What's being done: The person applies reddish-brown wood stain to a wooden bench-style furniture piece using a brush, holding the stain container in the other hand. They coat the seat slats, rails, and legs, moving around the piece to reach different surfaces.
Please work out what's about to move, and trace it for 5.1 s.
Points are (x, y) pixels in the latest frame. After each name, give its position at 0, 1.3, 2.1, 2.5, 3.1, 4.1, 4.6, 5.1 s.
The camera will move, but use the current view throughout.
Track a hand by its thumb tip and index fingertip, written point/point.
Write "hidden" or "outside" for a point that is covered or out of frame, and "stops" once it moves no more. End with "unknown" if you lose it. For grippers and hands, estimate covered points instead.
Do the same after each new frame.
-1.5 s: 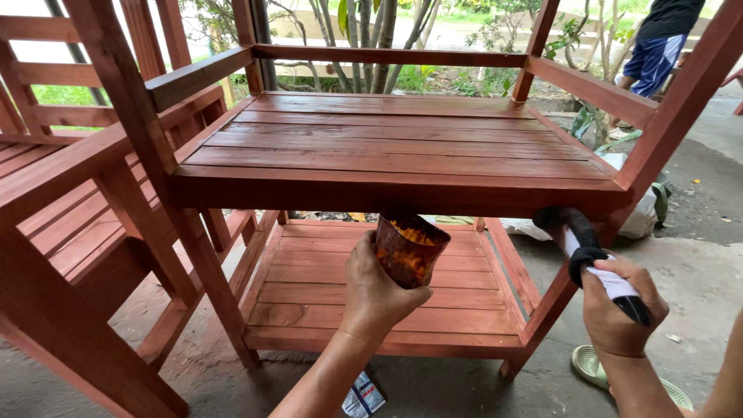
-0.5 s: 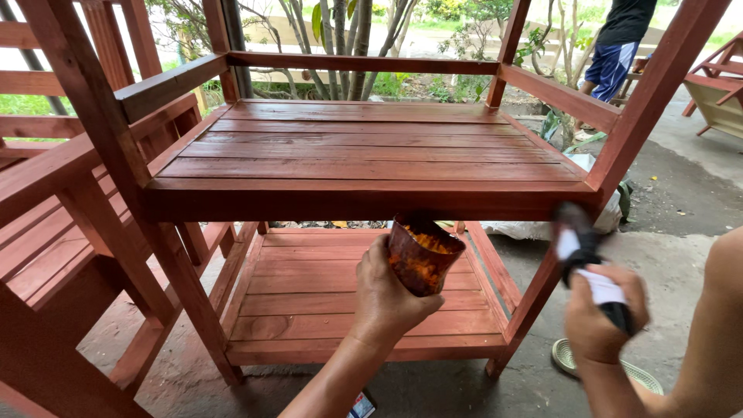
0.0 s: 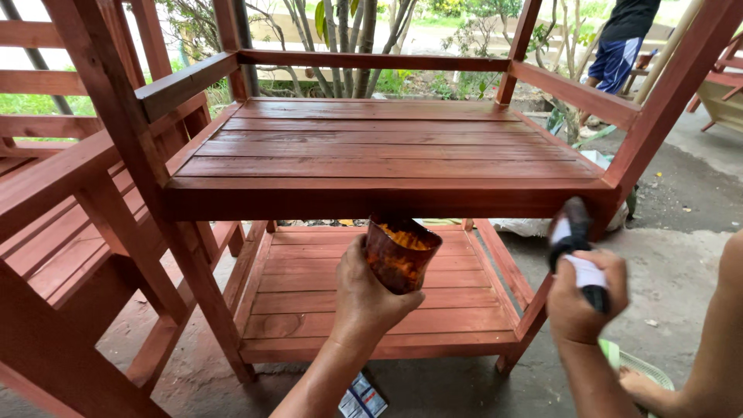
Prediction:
stain container: (401, 254) (290, 262) (79, 291) (91, 281) (141, 265) (362, 243) (419, 246) (411, 245)
cloth-wrapped paintbrush: (577, 253) (433, 256) (165, 279) (205, 260) (215, 148) (519, 148) (625, 152) (620, 145)
left hand: (417, 289)/(367, 236) (316, 297)/(263, 253) (127, 318)/(28, 286) (138, 309)/(36, 276) (178, 293)/(94, 258) (382, 278)/(341, 231) (434, 284)/(384, 226) (428, 283)/(377, 225)
right hand: (570, 263)/(578, 267) (418, 265)/(430, 263) (160, 292)/(157, 289) (200, 273)/(198, 270) (214, 133)/(222, 133) (525, 133)/(523, 130) (627, 140)/(626, 138) (613, 149)/(622, 127)

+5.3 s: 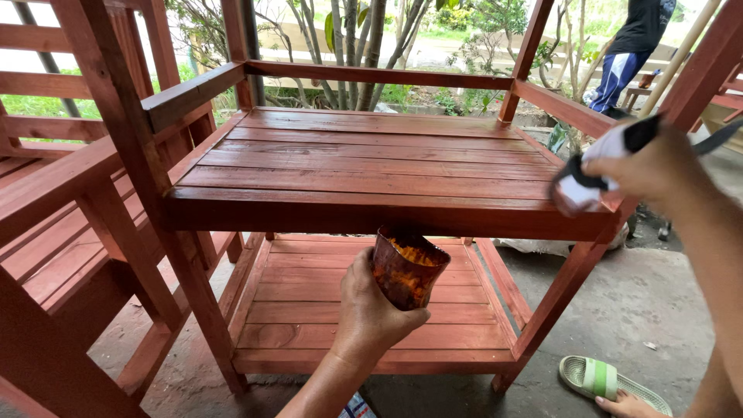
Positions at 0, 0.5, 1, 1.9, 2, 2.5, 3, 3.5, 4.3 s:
stain container: (407, 268) (381, 266) (294, 271) (218, 281) (235, 278) (363, 273) (405, 270) (354, 272) (198, 284)
cloth-wrapped paintbrush: (597, 165) (539, 158) (343, 143) (224, 148) (259, 146) (482, 158) (607, 163) (518, 150) (205, 144)
left hand: (423, 309)/(379, 250) (397, 303)/(352, 245) (310, 307)/(268, 253) (240, 321)/(179, 264) (255, 316)/(202, 260) (377, 311)/(331, 253) (417, 315)/(370, 248) (368, 315)/(321, 252) (218, 328)/(154, 261)
right hand: (585, 168)/(598, 143) (530, 158)/(546, 139) (333, 146)/(345, 133) (220, 138)/(230, 134) (258, 138)/(267, 134) (486, 153)/(491, 141) (606, 153)/(627, 140) (510, 146)/(528, 134) (199, 139)/(207, 132)

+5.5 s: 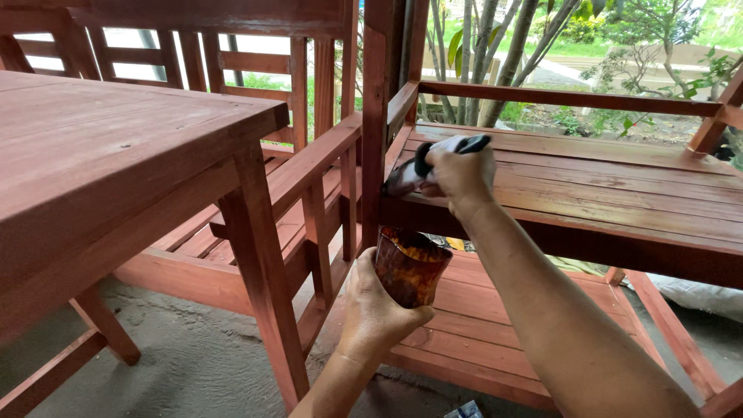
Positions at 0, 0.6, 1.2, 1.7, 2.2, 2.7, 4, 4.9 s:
stain container: (410, 267) (478, 274) (642, 290) (702, 300) (703, 300) (728, 299) outside outside
cloth-wrapped paintbrush: (428, 161) (537, 173) outside outside outside outside outside outside
left hand: (427, 306)/(380, 247) (496, 312)/(452, 254) (661, 340)/(604, 261) (724, 354)/(664, 274) (720, 352)/(658, 271) outside/(679, 270) outside outside
right hand: (427, 151)/(433, 150) (537, 166)/(542, 157) outside outside outside outside outside outside

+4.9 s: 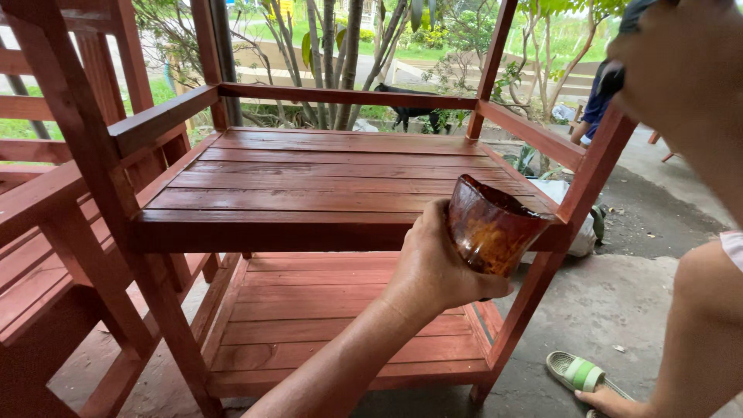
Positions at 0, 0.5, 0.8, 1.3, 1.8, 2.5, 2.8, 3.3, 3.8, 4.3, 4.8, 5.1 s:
stain container: (492, 228) (480, 250) (475, 261) (476, 266) (455, 274) (388, 331) (357, 334) (284, 338) (241, 338) (258, 325) (262, 295) (233, 274)
cloth-wrapped paintbrush: (615, 77) (581, 183) (562, 213) (564, 194) (579, 195) (447, 290) (379, 328) (304, 317) (269, 304) (273, 291) (281, 266) (252, 239)
tiered slatted wooden shelf: (356, 228) (356, 228) (356, 228) (356, 228) (356, 228) (356, 228) (356, 228) (356, 228) (356, 228) (356, 228) (329, 222) (326, 192)
left hand: (509, 284)/(455, 208) (497, 309)/(446, 228) (492, 325)/(439, 239) (495, 329)/(437, 241) (473, 327)/(419, 245) (389, 386)/(360, 298) (367, 384)/(337, 301) (291, 388)/(264, 308) (239, 390)/(216, 309) (258, 371)/(232, 300) (262, 338)/(244, 273) (237, 312)/(207, 253)
right hand: (634, 90)/(629, 67) (549, 209)/(547, 214) (532, 239)/(526, 235) (564, 192)/(560, 180) (577, 196)/(576, 178) (449, 302)/(438, 287) (380, 347)/(368, 340) (292, 325)/(294, 297) (301, 266)/(299, 255) (329, 237)/(361, 234) (322, 215)/(351, 206) (334, 180)/(349, 179)

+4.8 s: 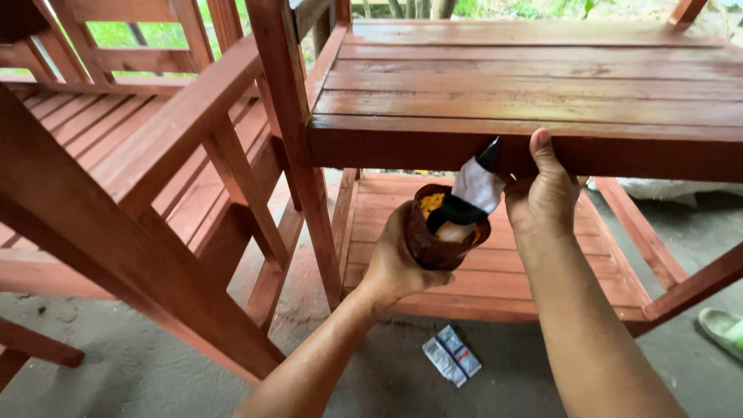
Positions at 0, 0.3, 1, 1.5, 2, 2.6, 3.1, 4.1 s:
stain container: (445, 229) (410, 202) (434, 157) (447, 146) (440, 161) (433, 164) (433, 168) (419, 159)
cloth-wrapped paintbrush: (469, 196) (431, 162) (447, 124) (450, 122) (444, 136) (438, 141) (432, 147) (457, 129)
tiered slatted wooden shelf: (511, 144) (502, 107) (487, 47) (467, 25) (430, 34) (382, 23) stops
left hand: (452, 277)/(418, 202) (419, 245)/(378, 177) (450, 187)/(407, 143) (463, 164)/(426, 134) (452, 181)/(418, 151) (447, 186)/(414, 155) (443, 185)/(413, 153) (437, 177)/(399, 152)
right hand: (539, 134)/(564, 122) (540, 86)/(544, 85) outside/(544, 9) outside (539, 8)/(527, 5) (471, 105)/(469, 87) (432, 159)/(424, 141) (465, 126)/(464, 119)

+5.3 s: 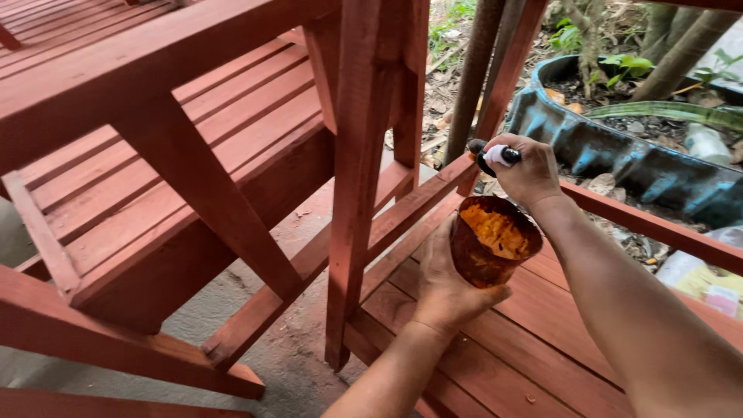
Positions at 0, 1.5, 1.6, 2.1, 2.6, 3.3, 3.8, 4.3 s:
cloth-wrapped paintbrush: (491, 156) (524, 53) (515, 76) (484, 152) (528, 160) (604, 33) (546, 129) (554, 127)
right hand: (489, 159)/(490, 149) (518, 83)/(510, 74) (512, 102)/(499, 99) (488, 162)/(481, 154) (551, 155)/(545, 162) (622, 36)/(601, 19) (572, 121)/(563, 128) (578, 122)/(563, 118)

